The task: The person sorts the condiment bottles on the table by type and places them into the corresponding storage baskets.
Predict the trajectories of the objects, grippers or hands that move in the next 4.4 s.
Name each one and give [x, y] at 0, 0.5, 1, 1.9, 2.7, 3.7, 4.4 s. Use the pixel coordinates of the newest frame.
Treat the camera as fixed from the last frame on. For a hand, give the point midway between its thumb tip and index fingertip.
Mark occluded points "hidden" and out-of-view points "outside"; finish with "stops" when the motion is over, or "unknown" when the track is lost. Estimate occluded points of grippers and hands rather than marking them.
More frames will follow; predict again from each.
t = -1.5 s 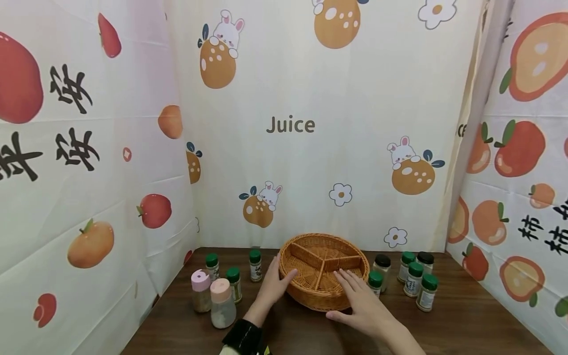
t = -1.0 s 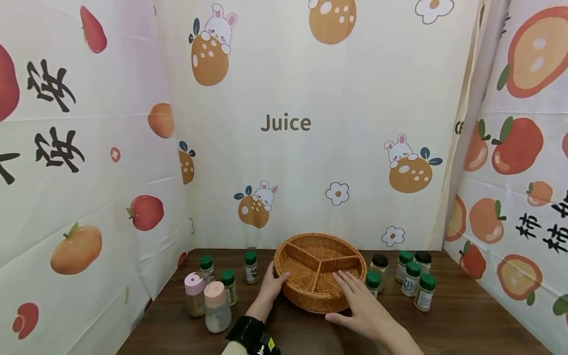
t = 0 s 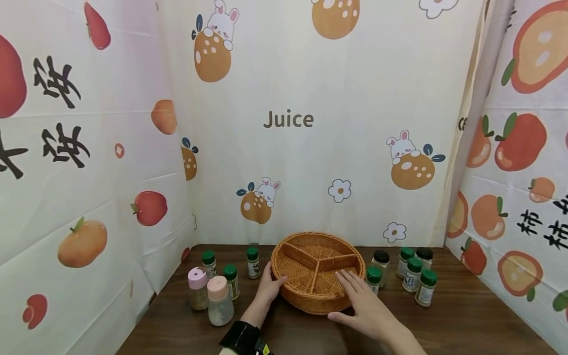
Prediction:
round wicker divided basket: [318, 271] [313, 282] [312, 293] [312, 300] stops
left hand: [277, 271] [271, 282] [267, 295] [263, 263] [262, 277] stops

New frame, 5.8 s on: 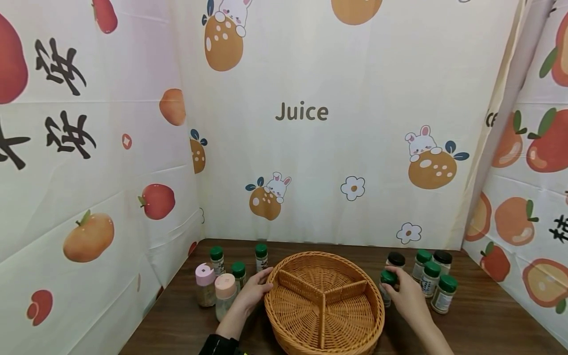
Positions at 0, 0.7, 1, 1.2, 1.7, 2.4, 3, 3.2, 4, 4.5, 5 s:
green-capped spice bottle: [386, 288] [387, 286] [387, 281] [386, 277] [379, 264] [342, 250] [307, 252] [300, 253] [290, 262] stops
right hand: [387, 279] [388, 278] [388, 273] [387, 267] [379, 252] [341, 240] [304, 244] [297, 246] [288, 257] [289, 256] [301, 252]

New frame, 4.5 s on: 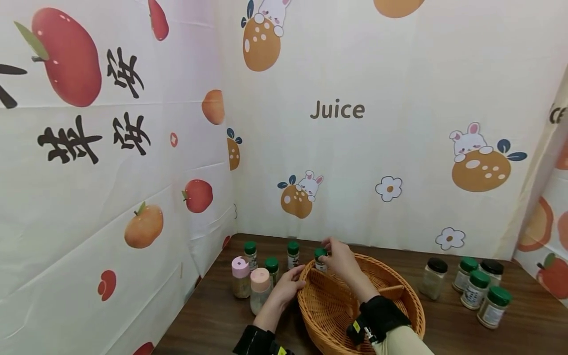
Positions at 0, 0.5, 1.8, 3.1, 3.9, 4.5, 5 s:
right hand: [322, 254] [334, 251] [377, 260] [414, 296] [445, 312] [467, 328] [486, 330]

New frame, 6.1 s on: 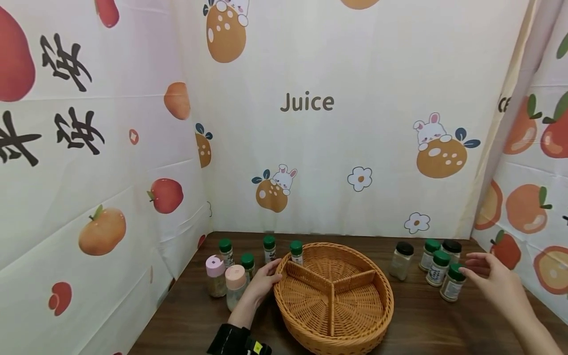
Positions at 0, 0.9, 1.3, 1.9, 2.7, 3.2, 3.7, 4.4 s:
green-capped spice bottle with white label: [453, 282] [453, 282] [454, 282] [454, 285] [439, 283] [419, 275] [398, 268] [371, 263]
right hand: [468, 263] [459, 270] [461, 271] [459, 274] [443, 271] [422, 263] [397, 258] [372, 255]

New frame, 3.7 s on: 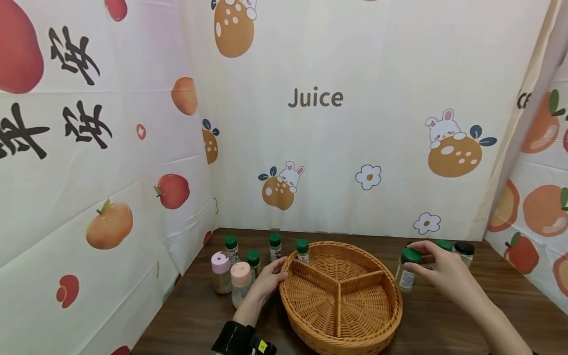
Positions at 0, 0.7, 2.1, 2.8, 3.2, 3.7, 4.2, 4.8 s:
green-capped spice bottle with white label: [407, 269] [380, 264] [324, 246] [315, 254] [313, 256] [315, 256] stops
right hand: [407, 259] [380, 255] [326, 241] [313, 250] [312, 252] [313, 257] [322, 255] [349, 247]

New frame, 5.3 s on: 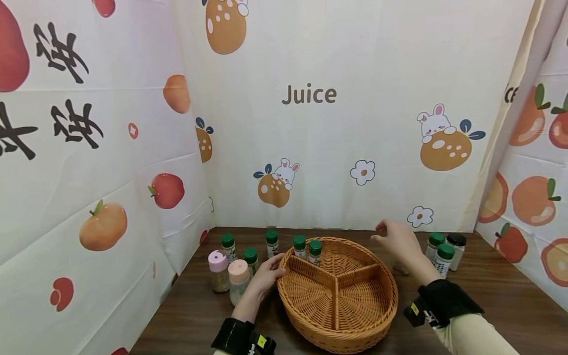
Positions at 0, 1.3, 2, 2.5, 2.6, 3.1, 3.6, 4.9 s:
black-lidded glass jar: [400, 267] [400, 267] [405, 253] [407, 252] [408, 252] [408, 249] [391, 240] [293, 259]
right hand: [377, 237] [409, 242] [409, 242] [408, 243] [409, 243] [407, 239] [391, 231] [296, 251]

